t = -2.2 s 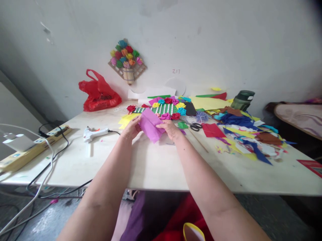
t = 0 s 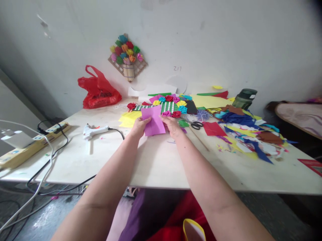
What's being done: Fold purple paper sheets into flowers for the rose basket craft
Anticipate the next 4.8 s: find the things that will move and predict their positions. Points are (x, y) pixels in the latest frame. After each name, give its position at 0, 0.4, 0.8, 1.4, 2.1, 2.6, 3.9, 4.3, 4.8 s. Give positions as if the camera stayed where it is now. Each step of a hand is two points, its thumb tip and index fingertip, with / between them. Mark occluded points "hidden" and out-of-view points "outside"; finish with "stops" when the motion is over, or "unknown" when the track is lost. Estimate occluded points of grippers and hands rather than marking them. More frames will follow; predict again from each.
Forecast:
purple paper sheets: (153, 121) (154, 127) (156, 134) (156, 136) (157, 135) (158, 135) (159, 134) (159, 139) (159, 136)
left hand: (153, 118)/(152, 117) (145, 114)/(148, 117) (152, 123)/(149, 125) (152, 125)/(151, 125) (150, 124)/(152, 122) (150, 125)/(152, 122) (154, 126)/(156, 120) (156, 126)/(155, 128) (157, 125)/(153, 128)
right hand: (160, 115)/(161, 120) (160, 121)/(166, 124) (159, 124)/(159, 124) (159, 126)/(158, 124) (161, 125)/(158, 121) (161, 124)/(158, 121) (158, 121)/(161, 125) stops

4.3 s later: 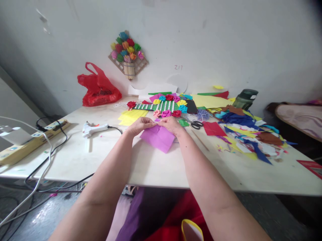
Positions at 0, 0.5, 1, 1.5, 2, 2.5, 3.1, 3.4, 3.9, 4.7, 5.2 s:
purple paper sheets: (158, 138) (158, 135) (158, 126) (157, 126) (157, 126) (158, 128) (158, 131) (158, 132) stops
left hand: (156, 125)/(154, 127) (156, 124)/(153, 126) (155, 119)/(151, 122) (151, 115)/(148, 124) (153, 117)/(150, 126) (152, 115)/(148, 125) (154, 119)/(149, 126) (156, 119)/(150, 127) (157, 122)/(150, 128) (158, 124)/(155, 129) (159, 124)/(157, 127)
right hand: (157, 123)/(162, 127) (158, 121)/(163, 125) (165, 112)/(162, 115) (160, 120)/(160, 119) (160, 120)/(159, 119) (160, 121)/(160, 120) (160, 120)/(159, 112) (158, 122)/(157, 116) (159, 121)/(156, 120) (158, 121)/(157, 122) (159, 120)/(159, 121)

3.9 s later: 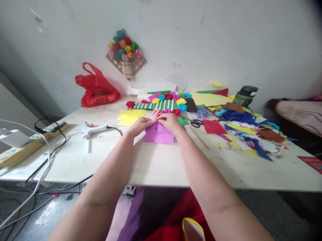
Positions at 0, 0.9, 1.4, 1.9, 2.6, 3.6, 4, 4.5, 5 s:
purple paper sheets: (159, 133) (159, 134) (159, 133) (157, 122) (156, 127) (156, 125) (155, 128) stops
left hand: (156, 121)/(149, 128) (157, 123)/(155, 129) (158, 123)/(156, 126) (152, 114)/(149, 119) stops
right hand: (159, 120)/(156, 119) (157, 120)/(156, 121) (158, 119)/(158, 120) (163, 114)/(166, 119) (160, 117)/(166, 120) (160, 118)/(161, 120) (160, 118)/(156, 115) (161, 121)/(155, 119) (162, 122)/(154, 121)

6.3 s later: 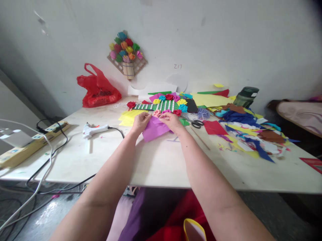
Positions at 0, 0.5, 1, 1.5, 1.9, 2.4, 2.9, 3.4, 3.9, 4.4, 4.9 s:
purple paper sheets: (155, 129) (156, 129) (157, 133) (157, 130) (155, 131) (154, 122) (157, 122) (157, 121) (155, 118) stops
left hand: (152, 115)/(150, 119) (154, 115)/(152, 119) (158, 118)/(154, 123) (154, 115)/(151, 121) (155, 115)/(149, 122) (144, 110)/(144, 118) (151, 113)/(147, 120) (151, 113)/(149, 118) (149, 112)/(147, 118) (151, 116)/(147, 120) (151, 113)/(145, 122)
right hand: (159, 119)/(159, 119) (159, 119)/(159, 121) (158, 122)/(162, 126) (160, 120)/(164, 124) (160, 118)/(161, 122) (154, 119)/(152, 120) (154, 125)/(154, 118) (156, 120)/(154, 120) (154, 126)/(155, 121) (154, 126)/(155, 121) (153, 123)/(153, 121)

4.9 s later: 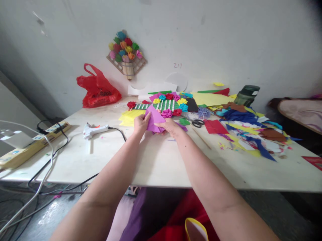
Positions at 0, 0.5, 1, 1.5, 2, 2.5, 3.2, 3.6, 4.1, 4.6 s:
purple paper sheets: (154, 120) (157, 124) (158, 124) (158, 124) (158, 132) (158, 135) (158, 137) (158, 138) (158, 137) (159, 135)
left hand: (151, 113)/(146, 122) (153, 114)/(149, 122) (151, 114)/(149, 122) (151, 115)/(149, 122) (156, 117)/(156, 125) (155, 119)/(158, 123) (154, 122)/(153, 127) (157, 120)/(155, 127) (159, 122)/(155, 126) (160, 120)/(154, 126)
right hand: (154, 123)/(154, 121) (159, 119)/(165, 123) (160, 119)/(160, 121) (160, 118)/(159, 118) (160, 123)/(157, 112) (162, 127)/(154, 116) (159, 123)/(156, 122) (159, 122)/(157, 122) (160, 122)/(158, 121) (160, 119)/(159, 117)

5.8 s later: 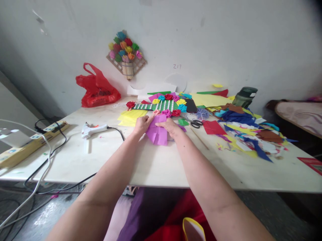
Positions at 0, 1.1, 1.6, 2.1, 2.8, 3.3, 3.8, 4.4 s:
right hand: (155, 124)/(156, 121) (155, 126)/(156, 122) (155, 125)/(156, 121) (156, 120)/(158, 122) (157, 120)/(154, 117) (159, 122)/(153, 119) (159, 117)/(154, 120) (157, 119)/(161, 124)

